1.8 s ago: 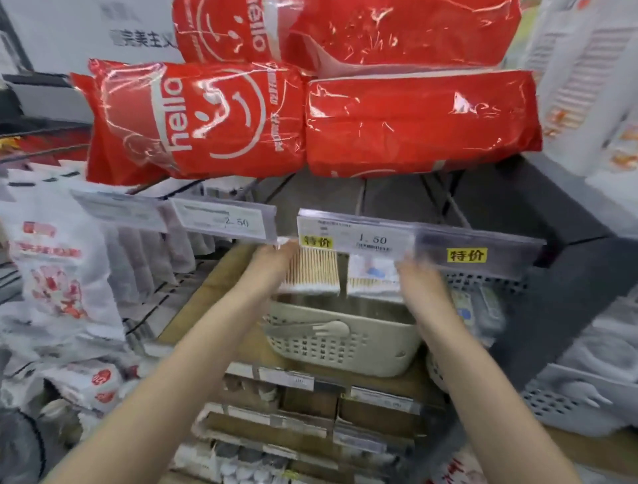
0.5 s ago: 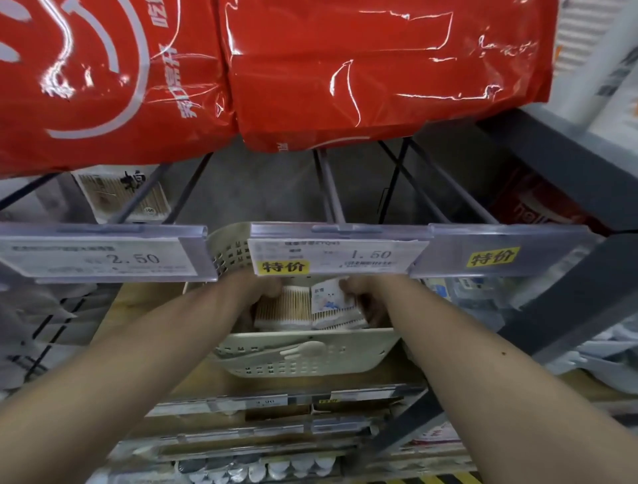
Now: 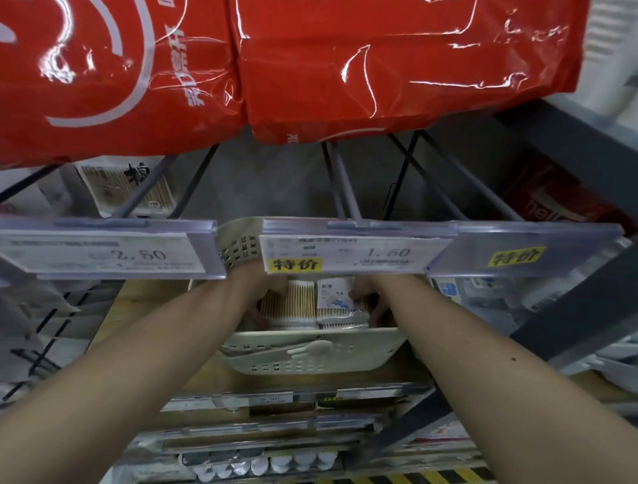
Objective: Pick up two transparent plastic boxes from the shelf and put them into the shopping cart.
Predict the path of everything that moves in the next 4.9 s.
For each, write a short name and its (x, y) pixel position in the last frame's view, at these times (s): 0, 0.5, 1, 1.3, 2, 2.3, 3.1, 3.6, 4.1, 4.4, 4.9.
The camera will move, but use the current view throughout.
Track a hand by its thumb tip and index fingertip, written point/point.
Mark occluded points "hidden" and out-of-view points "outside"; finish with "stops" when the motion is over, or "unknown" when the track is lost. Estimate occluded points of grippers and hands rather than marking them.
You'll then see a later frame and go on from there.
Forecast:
bag of wooden cotton swabs: (291, 303) (289, 304) (306, 305) (306, 305) hidden hidden hidden hidden hidden hidden hidden
left hand: (281, 296)/(279, 289) (282, 286)/(281, 281) (316, 309)/(319, 283) outside/(537, 435) outside outside outside outside outside outside outside
right hand: (360, 297)/(365, 296) (359, 301)/(361, 292) (364, 317)/(361, 295) outside/(569, 478) outside outside outside outside outside outside outside

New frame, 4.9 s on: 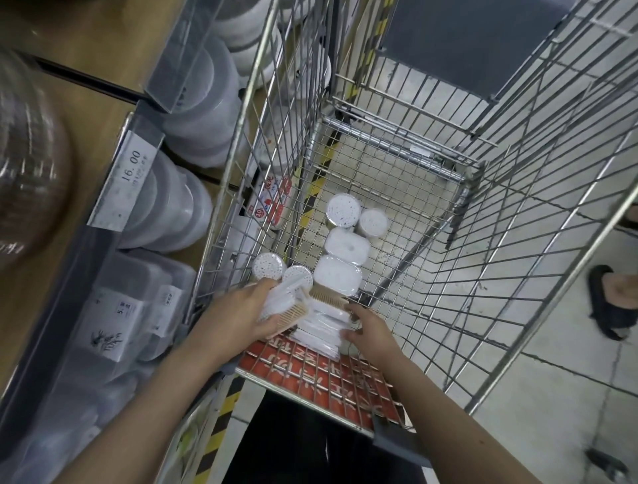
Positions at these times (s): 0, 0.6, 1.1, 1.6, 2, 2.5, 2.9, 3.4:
bag of wooden cotton swabs: (283, 304) (283, 306) (283, 304) outside hidden hidden hidden hidden
cotton swab bag with blue label: (330, 305) (328, 309) (361, 315) (499, 393) hidden hidden hidden hidden
right hand: (342, 333)/(343, 304) (339, 331)/(340, 302) (365, 337)/(374, 312) (621, 440)/(589, 415) unknown

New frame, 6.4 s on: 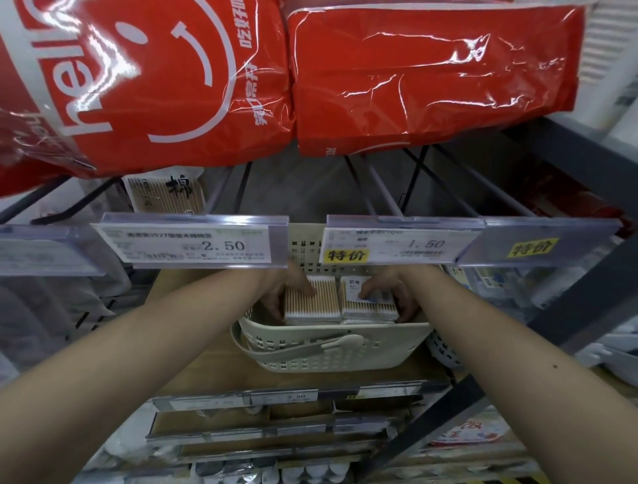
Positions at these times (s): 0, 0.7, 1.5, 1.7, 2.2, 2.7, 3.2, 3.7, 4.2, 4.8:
bag of wooden cotton swabs: (312, 300) (325, 294) stops
left hand: (314, 305)/(305, 296) (353, 307)/(351, 276) outside outside outside outside outside outside outside outside
right hand: (356, 302)/(363, 302) (408, 322)/(404, 293) outside outside outside outside outside outside outside outside

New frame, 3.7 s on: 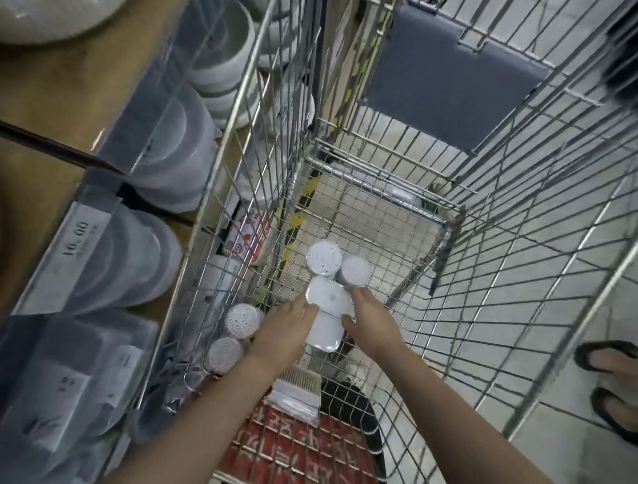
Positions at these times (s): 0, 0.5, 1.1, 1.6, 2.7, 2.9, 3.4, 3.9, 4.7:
clear rectangular swab box: (323, 331) (323, 354) (290, 340) hidden hidden hidden hidden hidden hidden
clear rectangular swab box: (330, 296) (329, 297) (355, 315) hidden hidden hidden hidden hidden hidden
left hand: (296, 341)/(314, 305) (315, 366)/(318, 317) (291, 382)/(271, 316) unknown
right hand: (344, 313)/(345, 277) (333, 315)/(343, 268) (353, 345)/(369, 300) unknown

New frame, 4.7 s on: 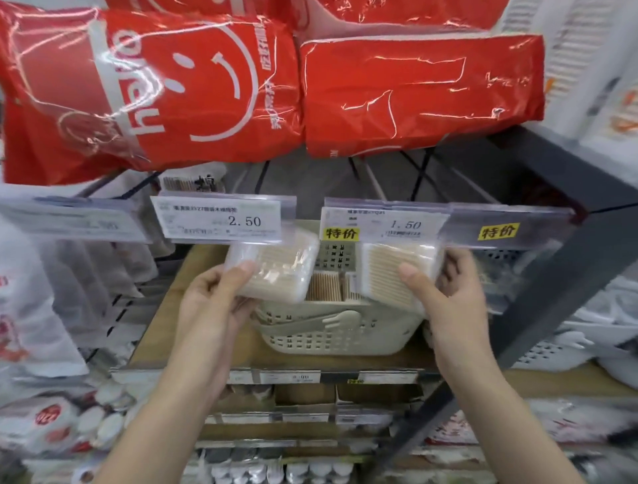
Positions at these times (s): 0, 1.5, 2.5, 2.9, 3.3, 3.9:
clear rectangular swab box: (273, 263) (323, 307) hidden hidden hidden hidden
clear rectangular swab box: (398, 273) (372, 309) hidden hidden hidden hidden
left hand: (255, 268)/(247, 263) (306, 311)/(293, 310) (424, 346)/(425, 307) outside outside outside
right hand: (395, 267)/(423, 241) (378, 317)/(390, 308) (494, 369)/(479, 331) outside outside outside

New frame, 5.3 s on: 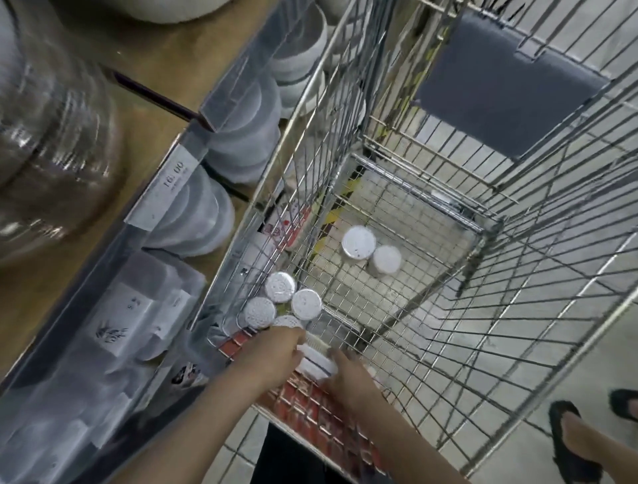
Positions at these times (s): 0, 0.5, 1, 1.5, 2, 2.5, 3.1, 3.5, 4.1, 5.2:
pair of cotton swab bags: (315, 359) (338, 342) (332, 318) (315, 312) (302, 387) hidden hidden hidden hidden hidden
round clear swab jar: (385, 260) (385, 260) (385, 260) (383, 265) (405, 319) hidden hidden hidden hidden hidden
left hand: (302, 346)/(305, 340) (322, 346)/(331, 308) (324, 333)/(323, 312) (313, 321)/(307, 303) (299, 400)/(277, 377) unknown
right hand: (321, 380)/(325, 350) (337, 362)/(338, 338) (353, 309)/(356, 290) (367, 268)/(392, 251) (399, 355)/(418, 302) unknown

